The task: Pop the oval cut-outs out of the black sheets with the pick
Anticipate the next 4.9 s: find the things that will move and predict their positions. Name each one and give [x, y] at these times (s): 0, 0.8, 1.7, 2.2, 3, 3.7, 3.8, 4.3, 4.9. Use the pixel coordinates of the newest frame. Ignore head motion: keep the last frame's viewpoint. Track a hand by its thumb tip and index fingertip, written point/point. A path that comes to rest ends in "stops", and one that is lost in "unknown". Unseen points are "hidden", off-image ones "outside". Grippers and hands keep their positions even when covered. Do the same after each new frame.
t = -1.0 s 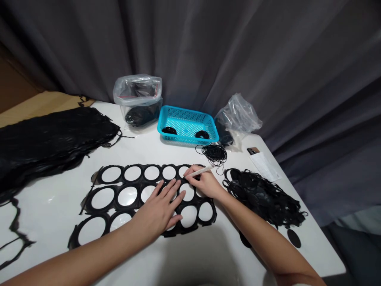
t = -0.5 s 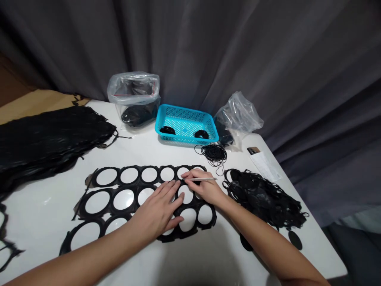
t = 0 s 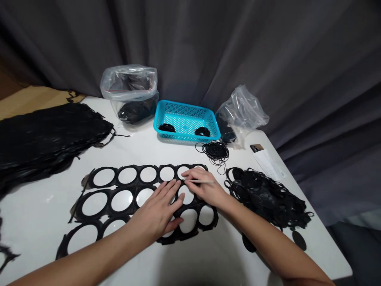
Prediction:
white pen-shaped pick: [199, 182] [239, 139] [185, 173] [183, 171] [179, 190] [205, 158] [193, 172] [186, 200] [183, 203]
bunch of thin black rings: hidden hidden hidden hidden hidden [182, 159] [173, 180] [166, 198] [165, 199]
left hand: [179, 215]/[185, 197] [177, 219]/[184, 198] [164, 215]/[168, 197] [163, 216]/[168, 197] [162, 215]/[168, 196] [157, 214]/[161, 195] [155, 223]/[161, 203] [154, 238]/[164, 213] [153, 238]/[165, 213]
right hand: [185, 184]/[186, 188] [224, 142]/[227, 146] [169, 182]/[171, 183] [166, 180]/[169, 182] [165, 189]/[165, 191] [186, 160]/[188, 164] [175, 180]/[177, 183] [170, 206]/[172, 212] [168, 207]/[169, 215]

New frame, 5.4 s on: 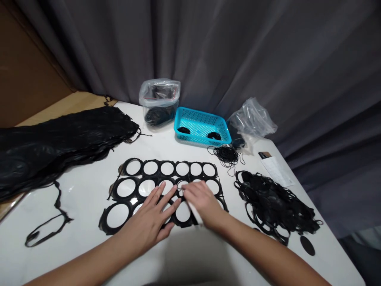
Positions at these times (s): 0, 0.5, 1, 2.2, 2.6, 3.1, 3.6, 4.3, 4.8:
white pen-shaped pick: [194, 211] [214, 192] [205, 218] [193, 199] [182, 218] [181, 225] [175, 256] [182, 184] [181, 191]
bunch of thin black rings: [182, 188] [191, 191] [185, 214] [171, 216] [166, 218] [165, 218] [165, 217] [165, 192] [166, 190]
left hand: [170, 219]/[182, 202] [172, 238]/[182, 220] [174, 247]/[183, 227] [157, 257]/[162, 234] [157, 257]/[163, 235] [156, 257]/[165, 234] [154, 256]/[165, 234] [160, 226]/[165, 206] [160, 224]/[165, 206]
right hand: [188, 196]/[182, 195] [195, 199]/[196, 203] [189, 222]/[187, 228] [172, 213]/[180, 211] [165, 226]/[172, 234] [165, 231]/[167, 239] [163, 242]/[158, 246] [165, 193]/[172, 194] [166, 196]/[173, 202]

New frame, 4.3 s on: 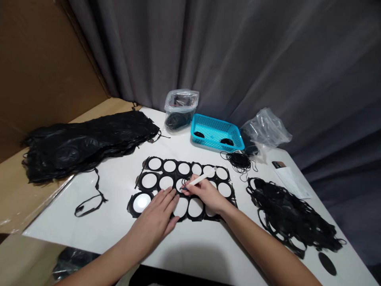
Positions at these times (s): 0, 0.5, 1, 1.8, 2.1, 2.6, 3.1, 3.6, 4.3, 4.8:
white pen-shaped pick: [199, 179] [197, 186] [211, 162] [198, 165] [197, 166] [218, 151] [235, 146] [200, 149] [181, 163] [209, 139]
bunch of thin black rings: [184, 184] [184, 183] [197, 163] [186, 165] [186, 165] [202, 150] [217, 150] [186, 155] [170, 164] [200, 136]
left hand: [177, 214]/[182, 197] [177, 213]/[182, 198] [175, 214]/[182, 199] [179, 195]/[182, 178] [180, 194]/[182, 178] [178, 195]/[182, 179] [177, 195]/[181, 179] [167, 192]/[168, 176] stops
right hand: [184, 184]/[189, 187] [184, 188]/[190, 194] [203, 162]/[202, 168] [185, 171]/[190, 174] [185, 170]/[190, 174] [208, 150]/[207, 156] [221, 142]/[224, 147] [187, 150]/[193, 153] [170, 169]/[174, 172] [199, 135]/[199, 141]

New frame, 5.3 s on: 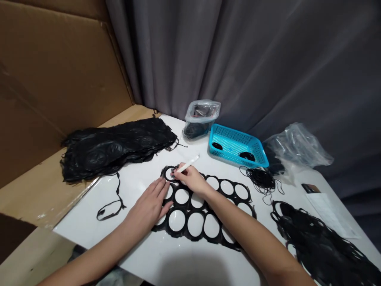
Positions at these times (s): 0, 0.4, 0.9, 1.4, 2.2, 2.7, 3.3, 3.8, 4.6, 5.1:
white pen-shaped pick: [188, 164] [184, 170] [188, 163] [201, 158] [176, 193] [215, 155] [194, 192] [190, 211] [193, 215] [186, 244]
bunch of thin black rings: [174, 172] [174, 171] [179, 160] [176, 166] [167, 191] [202, 163] [180, 192] [178, 193] [174, 218] [176, 219]
left hand: [172, 201]/[171, 184] [173, 200]/[171, 184] [171, 198]/[171, 184] [162, 208]/[162, 196] [162, 221]/[164, 204] [161, 220]/[162, 204] [177, 227]/[179, 206] [175, 225]/[179, 207] [171, 256]/[176, 235] [170, 257]/[176, 237]
right hand: [173, 172]/[178, 175] [172, 177]/[177, 178] [184, 160]/[184, 165] [184, 160]/[190, 162] [164, 198]/[165, 204] [199, 155]/[202, 160] [181, 199]/[186, 203] [184, 195]/[185, 202] [177, 226]/[187, 232] [177, 236]/[178, 246]

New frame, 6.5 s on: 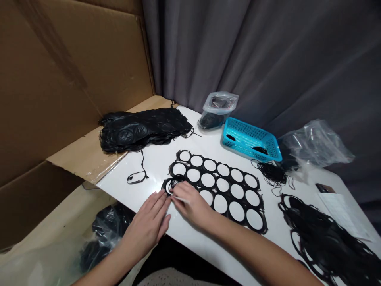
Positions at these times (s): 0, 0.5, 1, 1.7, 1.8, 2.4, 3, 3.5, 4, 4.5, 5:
white pen-shaped pick: [180, 199] [248, 158] [309, 158] [319, 162] [306, 179] [277, 199] [284, 173] [272, 179] [299, 169] [289, 220] [280, 229]
bunch of thin black rings: [174, 184] [230, 166] [281, 164] hidden hidden hidden hidden hidden hidden hidden hidden
small bunch of thin black rings: hidden hidden hidden hidden hidden hidden [266, 174] [256, 174] [284, 168] [263, 205] [260, 208]
left hand: [169, 214]/[175, 198] [166, 205]/[170, 196] [193, 188]/[195, 184] [242, 204]/[253, 197] [242, 207]/[254, 197] [239, 207]/[254, 197] [240, 205]/[252, 193] [243, 202]/[251, 189] [241, 199]/[252, 191] [237, 225]/[252, 220] [237, 226]/[253, 218]
right hand: [172, 201]/[171, 206] [229, 164]/[236, 169] [282, 160]/[291, 163] [297, 165]/[300, 169] [285, 179]/[284, 182] [260, 196]/[261, 200] [269, 171]/[272, 177] [257, 177]/[255, 179] [293, 167]/[287, 167] [266, 213]/[265, 215] [260, 218]/[262, 224]

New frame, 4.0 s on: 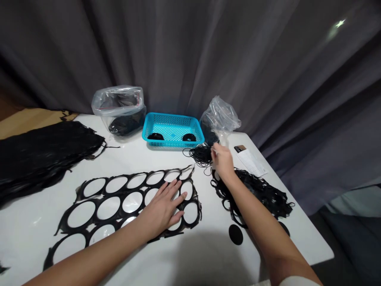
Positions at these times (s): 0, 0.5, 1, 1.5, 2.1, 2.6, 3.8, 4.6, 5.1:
white pen-shaped pick: [217, 153] [216, 211] [212, 226] [221, 195] [194, 221] [194, 231] [189, 196] [207, 158] [184, 178]
small bunch of thin black rings: [208, 156] [195, 208] [193, 214] [207, 184] [175, 221] [175, 222] [171, 197] [192, 159] [170, 176]
left hand: [180, 210]/[187, 195] [179, 247]/[190, 231] [180, 247]/[191, 228] [178, 246]/[190, 229] [164, 262]/[171, 239] [164, 261]/[172, 240] [167, 234]/[171, 210] [167, 233]/[172, 211] [168, 212]/[168, 190]
right hand: [212, 153]/[209, 154] [199, 216]/[198, 219] [195, 225]/[197, 232] [215, 192]/[210, 191] [178, 230]/[177, 234] [177, 232]/[176, 238] [175, 203]/[171, 205] [195, 158]/[196, 163] [172, 183]/[172, 186]

